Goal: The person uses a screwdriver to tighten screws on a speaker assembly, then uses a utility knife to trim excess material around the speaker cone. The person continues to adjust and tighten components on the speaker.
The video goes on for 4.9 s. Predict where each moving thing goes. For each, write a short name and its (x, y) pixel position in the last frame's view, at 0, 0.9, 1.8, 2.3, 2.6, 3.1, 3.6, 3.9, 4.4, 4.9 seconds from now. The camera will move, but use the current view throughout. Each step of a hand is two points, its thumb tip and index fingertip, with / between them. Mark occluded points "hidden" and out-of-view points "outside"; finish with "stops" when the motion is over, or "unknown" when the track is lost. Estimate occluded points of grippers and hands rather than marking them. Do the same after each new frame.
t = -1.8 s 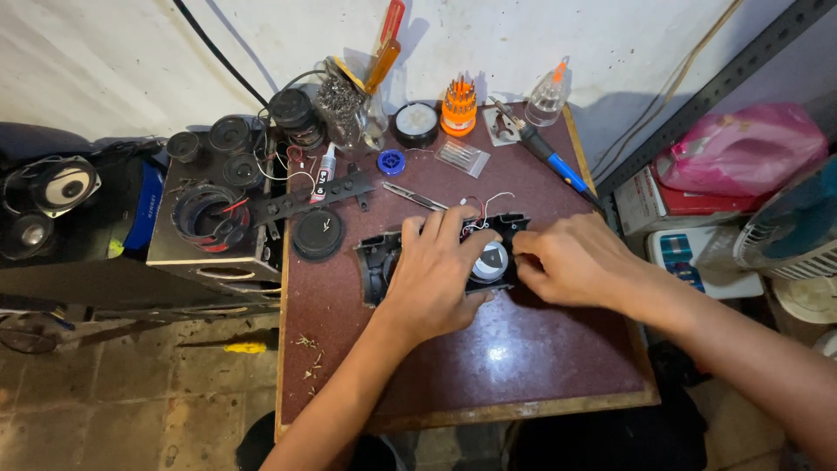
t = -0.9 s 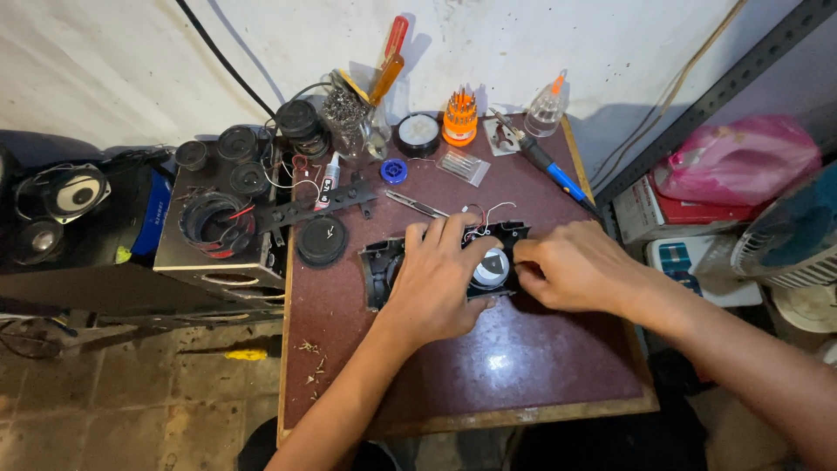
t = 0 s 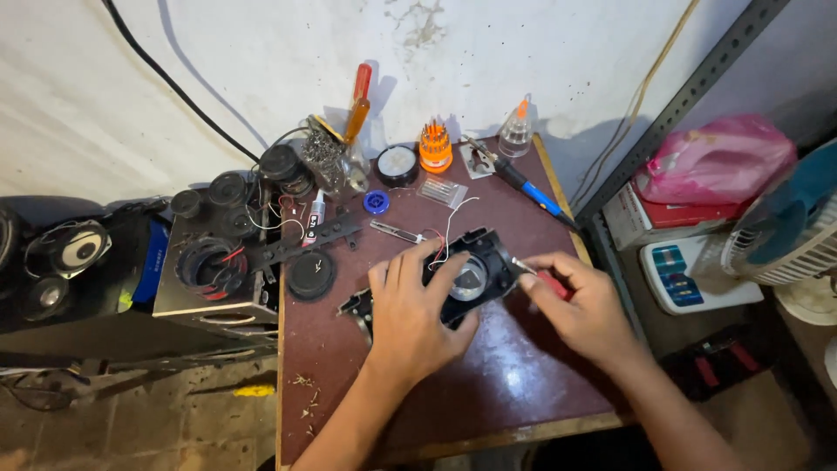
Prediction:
black plastic speaker housing: (432, 290) (448, 307) (423, 332) (430, 333) (428, 335) (428, 336) (425, 336) (428, 333) (428, 315) (401, 289)
small red-handled screwdriver: (544, 277) (495, 207) (478, 290) (471, 297) (471, 296) (471, 295) (470, 300) (470, 299) (470, 268) (462, 252)
left hand: (468, 310)/(465, 255) (363, 262)/(353, 255) (373, 291)/(426, 278) (389, 301)/(429, 285) (389, 308)/(428, 282) (389, 301)/(440, 285) (391, 302)/(442, 283) (394, 296)/(441, 294) (400, 272)/(438, 279) (382, 271)/(427, 247)
right hand: (528, 282)/(521, 267) (470, 204)/(479, 219) (461, 297)/(462, 276) (452, 300)/(459, 290) (450, 293)/(459, 291) (452, 290)/(459, 289) (452, 291)/(454, 288) (453, 292)/(454, 293) (453, 265)/(458, 277) (441, 237)/(442, 248)

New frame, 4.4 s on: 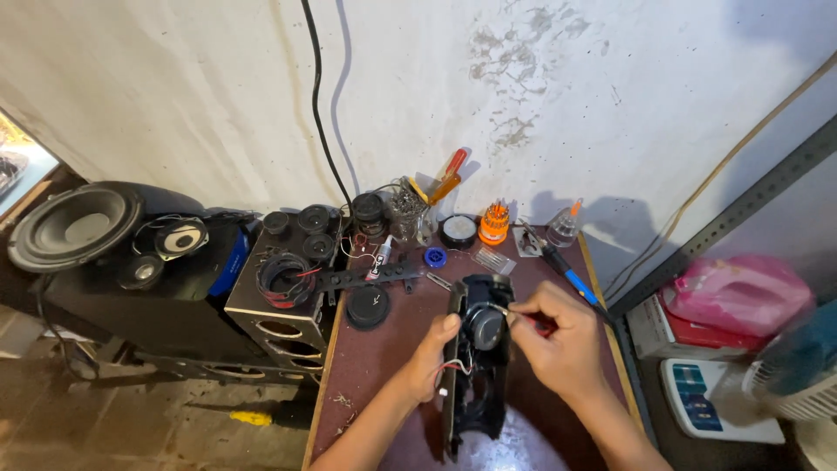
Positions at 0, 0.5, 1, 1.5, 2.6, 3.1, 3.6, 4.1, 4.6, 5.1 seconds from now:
black plastic speaker housing: (477, 358) (472, 324) (473, 326) (472, 333) (476, 327) (470, 331) (473, 338) (474, 328) stops
small red-handled screwdriver: (531, 321) (530, 305) (524, 304) (530, 305) (528, 301) (538, 301) (518, 303) stops
left hand: (456, 316)/(486, 332) (454, 308)/(491, 298) (443, 353)/(436, 299) (444, 355)/(433, 303) (435, 345)/(444, 298) (431, 299)/(465, 296) (437, 304)/(468, 306) (438, 349)/(438, 303) (456, 353)/(436, 306) (437, 355)/(436, 306)
right hand: (516, 316)/(520, 326) (514, 289)/(513, 298) (507, 291)/(507, 291) (507, 295)/(506, 286) (501, 295)/(500, 281) (520, 295)/(520, 283) (502, 300)/(501, 286) (510, 301)/(506, 298) (508, 301)/(506, 289) (508, 298)/(507, 290)

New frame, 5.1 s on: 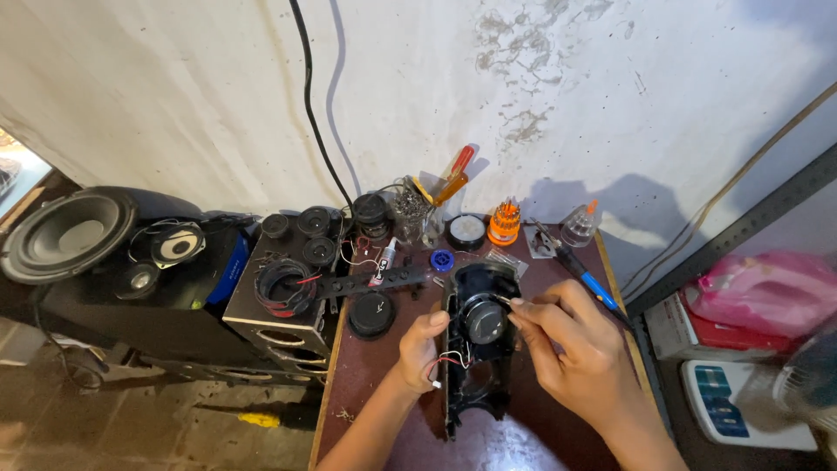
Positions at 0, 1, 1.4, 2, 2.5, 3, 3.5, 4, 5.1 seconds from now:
small red-handled screwdriver: (528, 314) (543, 327) (526, 312) (605, 312) (558, 295) (515, 351) (508, 349) (510, 354) (551, 304)
left hand: (443, 370)/(441, 318) (436, 319)/(467, 315) (452, 366)/(432, 315) (424, 311)/(453, 303) (442, 306)/(513, 305) (452, 362)/(445, 315) (451, 335)/(454, 314) (451, 327)/(468, 314) (460, 281)/(483, 274)
right hand: (520, 315)/(519, 306) (515, 318)/(517, 307) (514, 320)/(514, 304) (597, 303)/(593, 292) (562, 306)/(551, 277) (483, 337)/(499, 297) (479, 343)/(498, 291) (472, 346)/(502, 314) (510, 325)/(510, 303)

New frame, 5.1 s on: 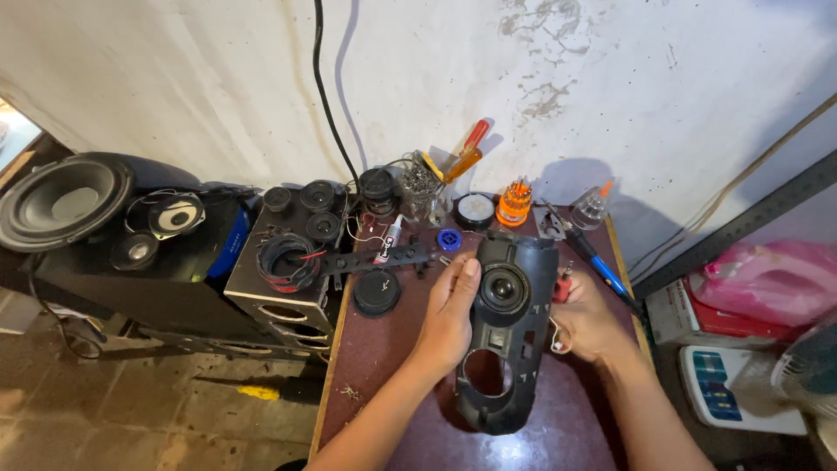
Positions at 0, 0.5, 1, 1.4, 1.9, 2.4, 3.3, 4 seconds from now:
small red-handled screwdriver: (562, 288) (593, 283) (546, 288) (542, 286) (540, 287) (548, 290) stops
left hand: (474, 262)/(496, 255) (481, 264)/(484, 257) (482, 265)/(484, 257) (486, 267)/(485, 256) stops
right hand: (520, 307)/(520, 286) (576, 281)/(571, 269) (531, 279)/(534, 280) (529, 276)/(529, 280) stops

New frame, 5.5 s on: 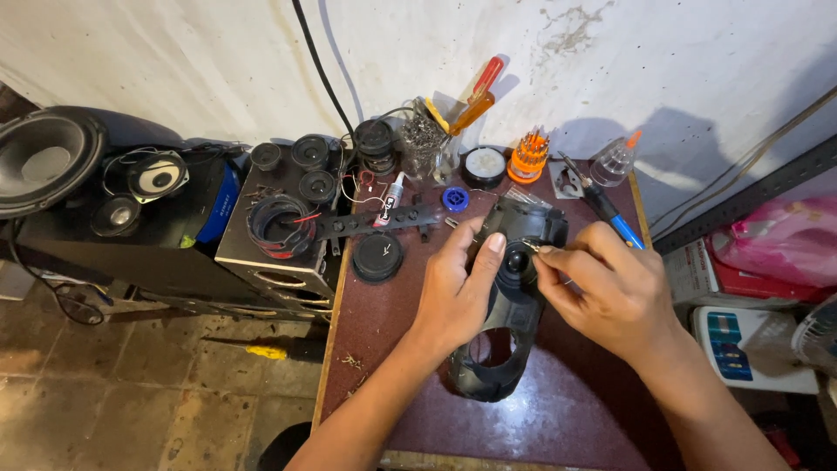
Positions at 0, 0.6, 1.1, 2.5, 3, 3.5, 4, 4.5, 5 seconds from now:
black plastic speaker housing: (505, 302) (504, 304) (478, 295) (451, 318) (456, 328) (463, 342) (461, 357) stops
small red-handled screwdriver: (562, 264) (561, 262) (651, 250) (597, 281) stops
slim silver utility knife: (454, 224) (454, 224) hidden (518, 206) (548, 235) (546, 260) (532, 269) (534, 285) (565, 282)
left hand: (495, 239)/(501, 221) (495, 236)/(504, 223) (478, 222)/(480, 217) (481, 261)/(482, 253) (493, 271)/(482, 259) (504, 301)/(504, 284) (499, 304)/(497, 241) (505, 266)/(507, 274) (499, 375)/(487, 297)
right hand: (549, 247)/(548, 260) (546, 247)/(545, 258) (614, 235)/(612, 227) (519, 207)/(517, 208) (558, 251)/(542, 224) (565, 273)/(556, 273) (548, 283)/(538, 286) (536, 295)/(542, 297) (579, 303)/(570, 298)

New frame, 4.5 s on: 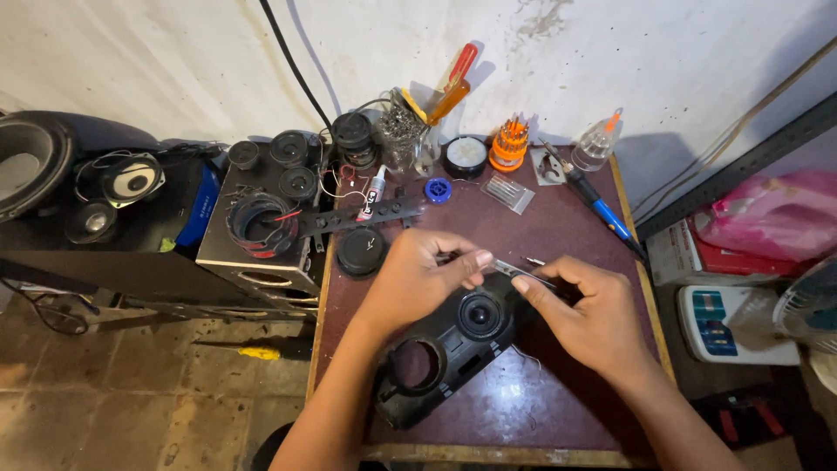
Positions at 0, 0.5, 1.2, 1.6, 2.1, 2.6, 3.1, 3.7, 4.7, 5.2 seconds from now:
black plastic speaker housing: (449, 348) (453, 348) (471, 339) (471, 342) (476, 342) stops
slim silver utility knife: (518, 272) (550, 268) (541, 304) (526, 300) stops
left hand: (488, 255)/(490, 262) (486, 364)/(473, 286) (505, 347)/(486, 263) (509, 345)/(481, 268) (515, 350)/(482, 272) (514, 348)/(483, 273) (513, 348)/(483, 273) (511, 347)/(481, 278) (513, 347)/(481, 281) (516, 355)/(499, 267)
right hand: (520, 283)/(526, 284) (564, 289)/(555, 284) (551, 327)/(543, 294) (546, 334)/(524, 295) (537, 320)/(534, 297) (536, 317)/(531, 296) (535, 319)/(532, 301) (547, 332)/(536, 312) (546, 325)/(539, 310) (532, 310)/(543, 318)

